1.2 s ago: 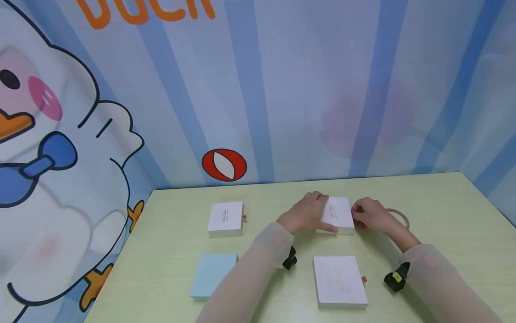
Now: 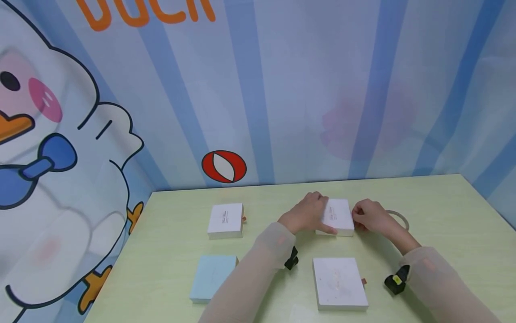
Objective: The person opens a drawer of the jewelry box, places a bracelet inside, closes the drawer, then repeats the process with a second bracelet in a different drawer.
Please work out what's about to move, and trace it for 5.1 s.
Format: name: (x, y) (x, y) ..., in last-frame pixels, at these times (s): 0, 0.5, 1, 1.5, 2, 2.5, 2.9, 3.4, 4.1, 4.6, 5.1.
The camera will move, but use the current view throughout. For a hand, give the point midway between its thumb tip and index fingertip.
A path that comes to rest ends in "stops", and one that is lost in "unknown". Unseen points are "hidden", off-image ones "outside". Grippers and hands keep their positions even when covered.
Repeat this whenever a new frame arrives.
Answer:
right hand: (344, 214) (345, 214) (346, 214) (347, 214) (348, 214) (349, 214) (350, 214) (353, 214) (356, 213) (358, 213) (364, 213)

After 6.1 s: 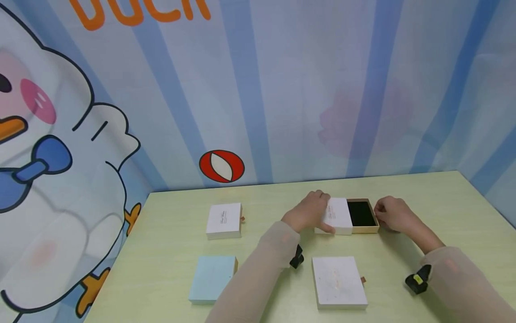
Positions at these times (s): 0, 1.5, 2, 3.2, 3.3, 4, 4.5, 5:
pale gray bangle bracelet: (394, 219) (394, 219) (391, 220) (391, 219) (391, 219) (394, 218) (396, 214) (388, 210)
right hand: (367, 211) (373, 207) (376, 212) (375, 216) (375, 216) (380, 213) (381, 209) (372, 206)

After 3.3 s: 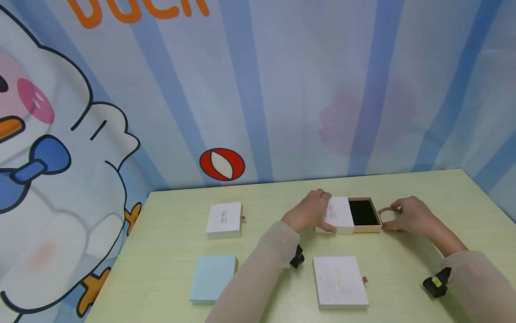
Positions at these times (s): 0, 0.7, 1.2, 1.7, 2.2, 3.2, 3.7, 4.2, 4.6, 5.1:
pale gray bangle bracelet: (393, 218) (396, 217) (398, 213) (390, 209) (381, 207) (367, 210) (364, 210) stops
right hand: (377, 214) (382, 212) (383, 208) (374, 205) (366, 204) (355, 207) (351, 207) (350, 207) stops

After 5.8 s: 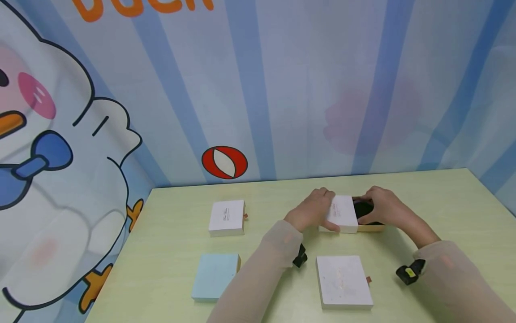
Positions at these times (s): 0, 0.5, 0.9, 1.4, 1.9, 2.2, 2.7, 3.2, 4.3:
right hand: (350, 209) (351, 204) (359, 198) (370, 198) (372, 206) (372, 211) (372, 210) unknown

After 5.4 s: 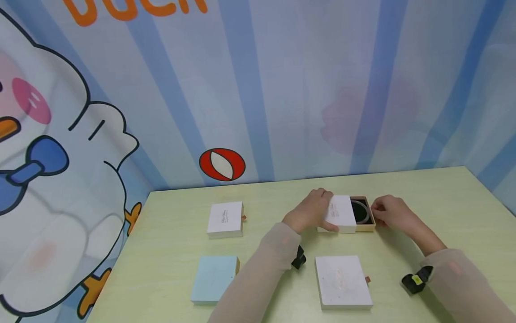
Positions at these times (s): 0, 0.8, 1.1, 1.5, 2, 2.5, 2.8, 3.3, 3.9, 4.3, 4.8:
right hand: (363, 210) (360, 209) (360, 210) (358, 210) (357, 210) (354, 210) (353, 210) (351, 210) (349, 210) (346, 210) (344, 211)

